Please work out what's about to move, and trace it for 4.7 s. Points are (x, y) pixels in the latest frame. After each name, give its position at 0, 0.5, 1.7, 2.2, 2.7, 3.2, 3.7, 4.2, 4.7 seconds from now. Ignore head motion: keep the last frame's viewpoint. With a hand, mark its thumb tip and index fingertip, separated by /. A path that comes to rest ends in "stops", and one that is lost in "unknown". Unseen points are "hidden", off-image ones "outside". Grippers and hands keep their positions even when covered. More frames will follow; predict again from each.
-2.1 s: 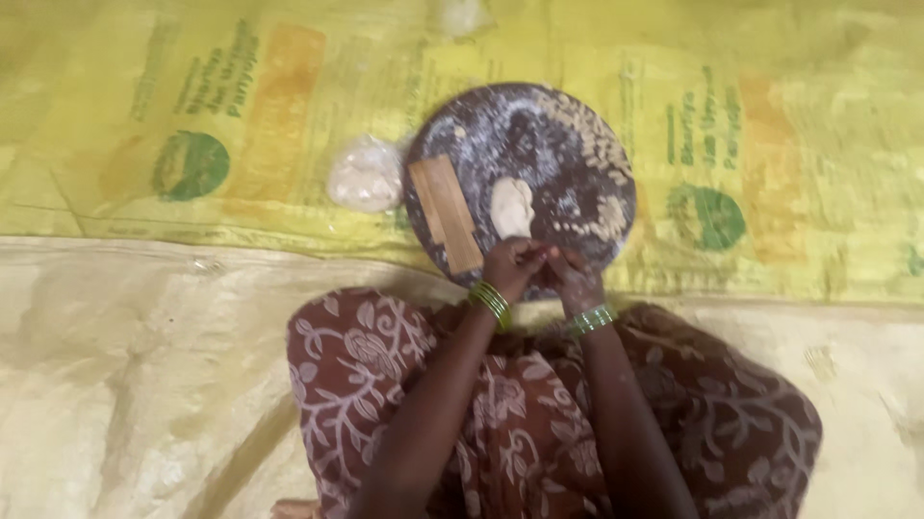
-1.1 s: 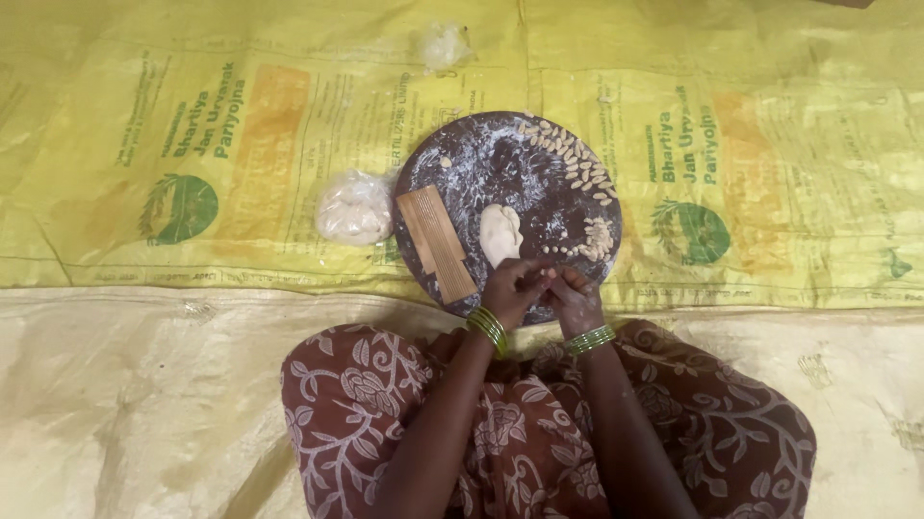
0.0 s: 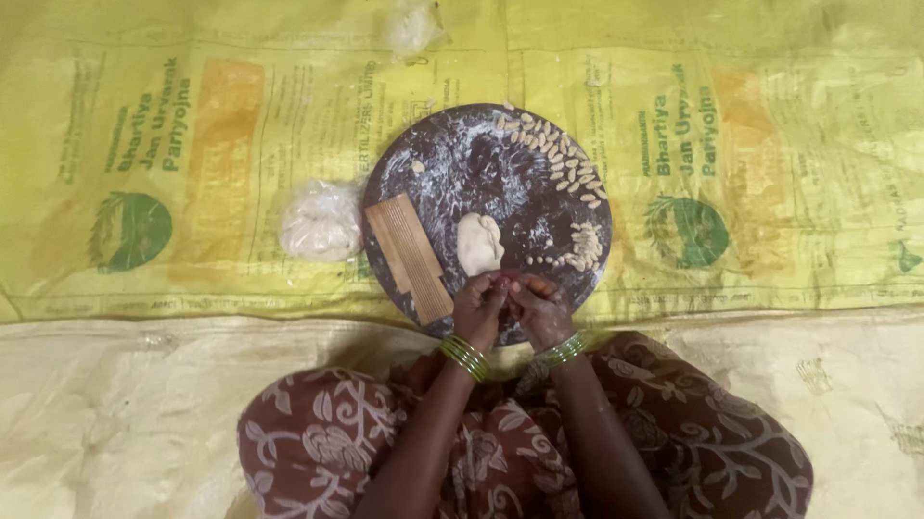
left hand: (505, 280)/(514, 276) (501, 276)/(505, 283) (485, 276)/(492, 282) (486, 279)/(492, 283) (511, 285)/(513, 279) (521, 287)/(517, 281) (496, 296)/(493, 279) (492, 305)/(494, 286) (495, 319)/(496, 282)
right hand: (515, 284)/(509, 283) (517, 284)/(516, 289) (581, 281)/(577, 272) (575, 282)/(575, 277) (569, 279)/(563, 259) (581, 266)/(572, 255) (514, 302)/(511, 293) (516, 302)/(511, 284) (522, 318)/(507, 308)

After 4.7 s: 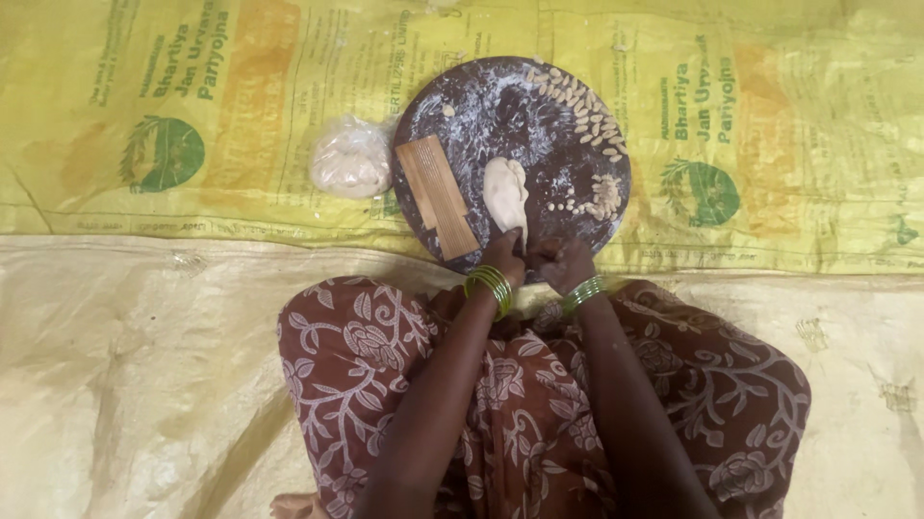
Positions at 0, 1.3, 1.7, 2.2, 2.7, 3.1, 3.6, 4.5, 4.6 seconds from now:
left hand: (517, 261)/(519, 229) (537, 234)/(539, 227) (543, 256)/(551, 239) (525, 241)/(527, 227) (532, 237)/(536, 224) (532, 223)/(539, 211) (507, 205)/(506, 185) (529, 255)/(515, 237) (516, 250)/(515, 228)
right hand: (542, 260)/(529, 250) (547, 233)/(540, 237) (559, 230)/(558, 241) (598, 223)/(593, 234) (586, 221)/(589, 216) (622, 196)/(605, 207) (583, 217)/(583, 205) (536, 262)/(533, 256) (551, 243)/(550, 237)

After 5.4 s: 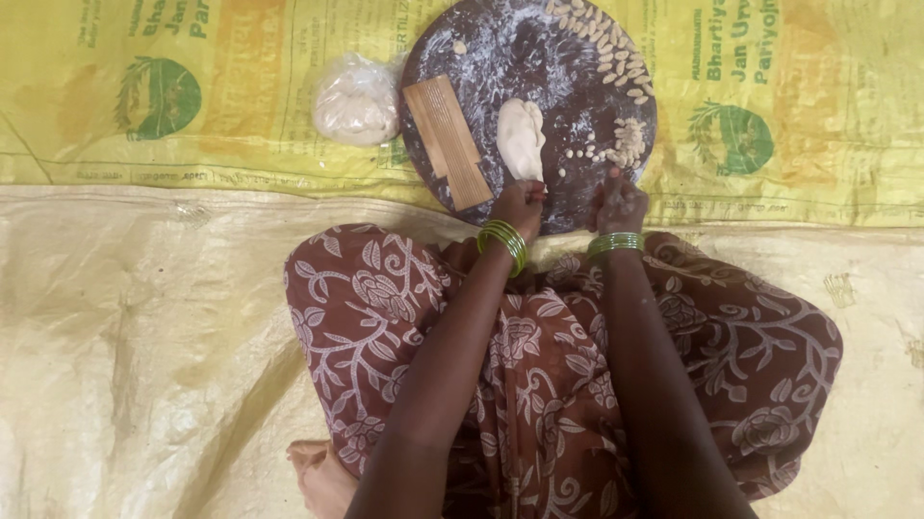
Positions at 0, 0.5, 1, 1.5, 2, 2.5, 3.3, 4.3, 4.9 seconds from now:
large white dough lump: (520, 138) (522, 136) (526, 136) (524, 135) (526, 145) (521, 145) (525, 150) (522, 154) (526, 168)
left hand: (536, 201)/(542, 187) (539, 201)/(541, 186) (560, 199)/(569, 182) (558, 194)/(559, 185) (509, 164)/(511, 167) (526, 173)/(518, 181) (523, 183)/(518, 183) (546, 191)/(535, 194) (525, 226)/(520, 221)
right hand: (613, 164)/(600, 197) (574, 186)/(575, 192) (591, 179)/(582, 184) (566, 193)/(566, 175) (585, 190)/(587, 182) (616, 171)/(607, 183) (636, 175)/(623, 184) (598, 182)/(598, 187) (551, 205)/(553, 202)

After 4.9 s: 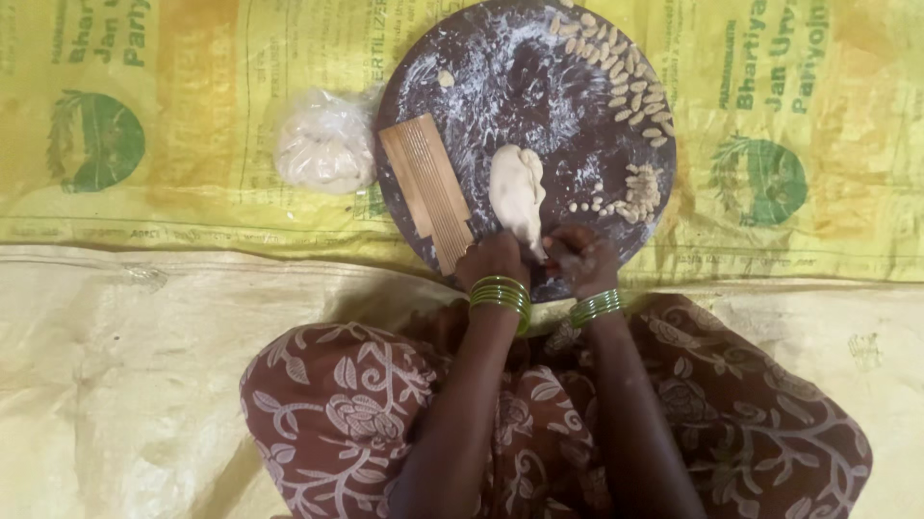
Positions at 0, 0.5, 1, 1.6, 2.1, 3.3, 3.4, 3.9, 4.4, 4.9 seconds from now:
large white dough lump: (515, 192) (508, 177) (511, 173) (508, 165) (518, 157) (518, 122) (523, 127) (499, 120) (500, 116) (509, 219)
left hand: (515, 264)/(509, 255) (517, 266)/(529, 223) (527, 225)/(524, 211) (501, 188)/(483, 185) (564, 166)/(499, 116) (556, 62)/(529, 46) (554, 82)/(531, 92) (539, 129)/(521, 95) (553, 121)/(530, 96) (551, 276)/(541, 210)
right hand: (546, 239)/(549, 233) (573, 221)/(566, 230) (603, 187)/(590, 202) (574, 207)/(561, 216) (584, 195)/(553, 200) (639, 188)/(614, 202) (642, 189)/(615, 206) (677, 217)/(655, 227) (643, 201)/(649, 195) (673, 272)/(681, 264)

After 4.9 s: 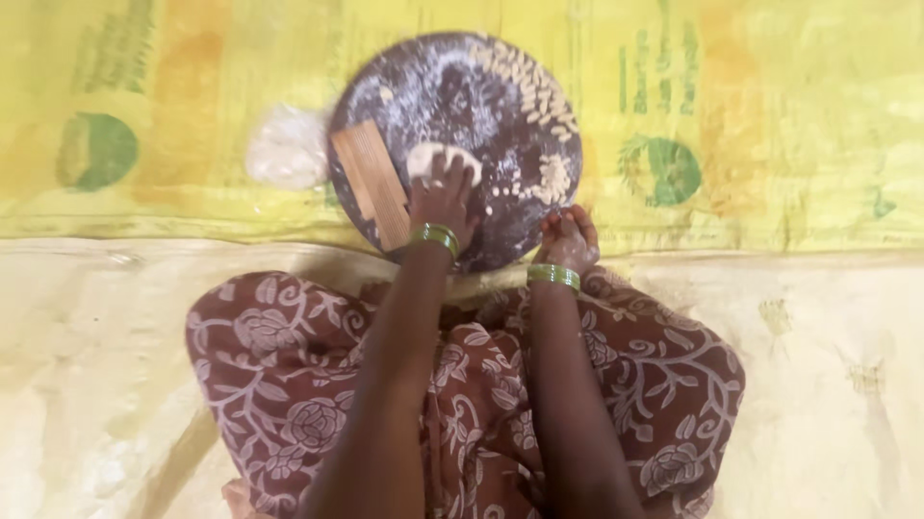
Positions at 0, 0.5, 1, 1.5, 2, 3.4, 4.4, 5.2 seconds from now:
large white dough lump: (443, 163) (449, 163) (420, 138) (436, 131) (436, 120) stops
ridged wooden paddle: (372, 183) (372, 183) (372, 183) (372, 183) (382, 158) (476, 251) stops
left hand: (478, 215)/(470, 162) (490, 206)/(469, 173) (473, 124)/(455, 113) (463, 88)/(432, 76) (428, 169)/(378, 120) (456, 301)/(431, 235) (460, 284)/(431, 230) (456, 288)/(427, 221)
right hand: (569, 211)/(575, 205) (532, 209)/(538, 199) (552, 190)/(541, 186) (545, 180)/(533, 183) (555, 184)/(545, 192) (516, 211)/(518, 200) (498, 234)/(511, 217) (509, 221)/(513, 211)

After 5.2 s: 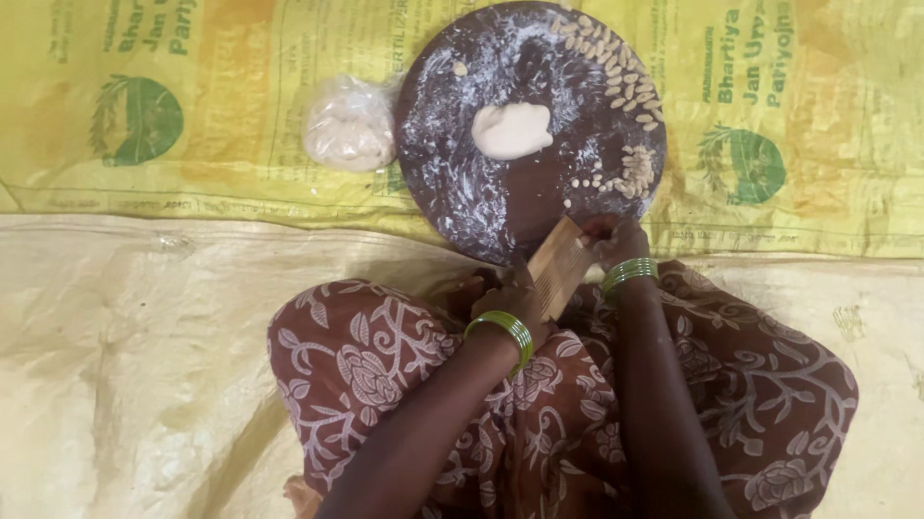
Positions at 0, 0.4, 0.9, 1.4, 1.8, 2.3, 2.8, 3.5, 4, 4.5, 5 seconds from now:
left hand: (549, 329)/(508, 252) (551, 331)/(509, 254) (551, 328)/(511, 256) (537, 321)/(511, 253) (535, 316)/(512, 250) (533, 320)/(513, 251) (535, 329)/(514, 248) (541, 330)/(515, 250) (534, 326)/(514, 252) (540, 329)/(517, 254) (542, 330)/(519, 262)
right hand: (583, 239)/(586, 227) (594, 234)/(594, 226) (595, 230)/(592, 219) (636, 178)/(635, 169) (618, 190)/(610, 172) (619, 189)/(610, 177) (632, 209)/(637, 197) (578, 254)/(581, 244) (579, 240)/(588, 229) (598, 231)/(598, 219) (586, 234)/(589, 225)

